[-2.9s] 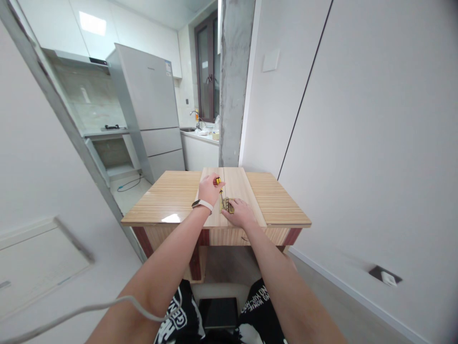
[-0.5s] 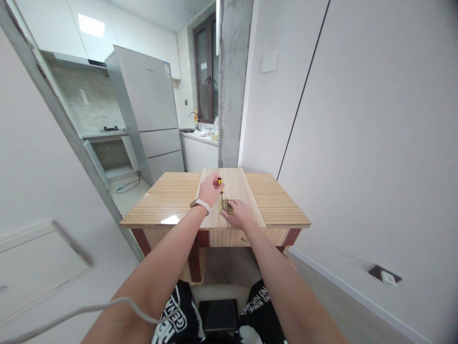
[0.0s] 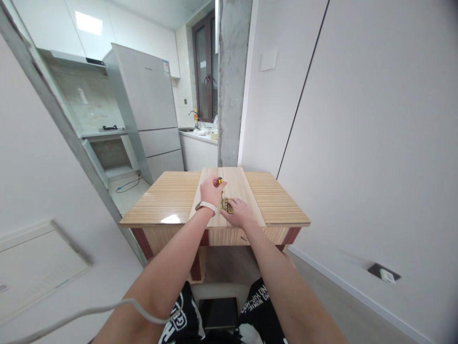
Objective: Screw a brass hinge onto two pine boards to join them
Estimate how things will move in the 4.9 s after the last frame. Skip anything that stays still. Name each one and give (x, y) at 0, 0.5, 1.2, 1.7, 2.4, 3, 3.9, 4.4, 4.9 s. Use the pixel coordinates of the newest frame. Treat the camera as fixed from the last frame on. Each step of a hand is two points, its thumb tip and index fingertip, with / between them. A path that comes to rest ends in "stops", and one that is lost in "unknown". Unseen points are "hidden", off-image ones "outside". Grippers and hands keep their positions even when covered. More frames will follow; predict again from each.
yellow and black screwdriver: (220, 184) (221, 186) (227, 187) (246, 208) (249, 202) stops
left hand: (226, 182)/(222, 182) (226, 183)/(222, 182) (235, 186)/(229, 185) (250, 212)/(250, 208) (212, 196)/(216, 195) (216, 196)/(218, 198) (231, 205)/(234, 206) stops

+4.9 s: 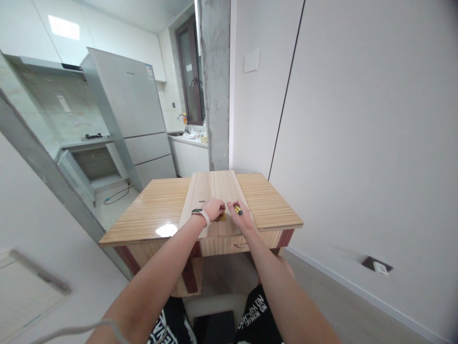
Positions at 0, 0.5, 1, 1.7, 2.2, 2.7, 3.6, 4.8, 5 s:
yellow and black screwdriver: (238, 209) (238, 209) (237, 210) (240, 208) (237, 191) (230, 193) (224, 195) (220, 194) (219, 196)
small dark screw: hidden hidden hidden hidden (222, 207) (220, 210) (220, 210) (215, 212) (214, 213)
left hand: (223, 211)/(224, 211) (222, 211)/(224, 212) (222, 213)/(225, 212) (221, 213)/(224, 211) (221, 213)/(223, 211) (221, 213)/(223, 211) (222, 211)/(221, 213) (216, 223)/(211, 211) (215, 224)/(211, 214)
right hand: (230, 203)/(233, 209) (230, 203)/(233, 209) (230, 204)/(232, 210) (232, 200)/(232, 209) (227, 186)/(236, 190) (219, 192)/(228, 195) (215, 192)/(223, 187) (215, 189)/(220, 187) (219, 191)/(217, 190)

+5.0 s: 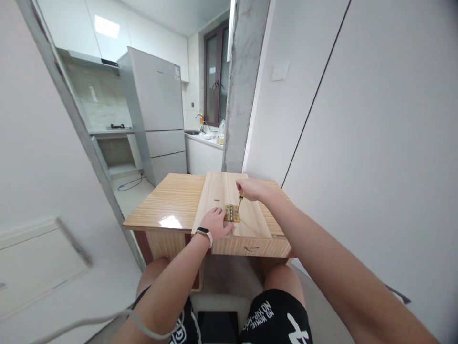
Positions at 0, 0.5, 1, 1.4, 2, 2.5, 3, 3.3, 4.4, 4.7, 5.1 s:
right hand: (241, 192)/(239, 191) (238, 189)/(243, 188) (238, 194)/(241, 190) (240, 193)/(241, 191) (236, 190)/(240, 190) (238, 195)/(242, 195) (242, 199)/(240, 194) (235, 194)/(244, 196) (242, 199)/(240, 194) (236, 194)/(243, 195) (248, 202)/(243, 201)

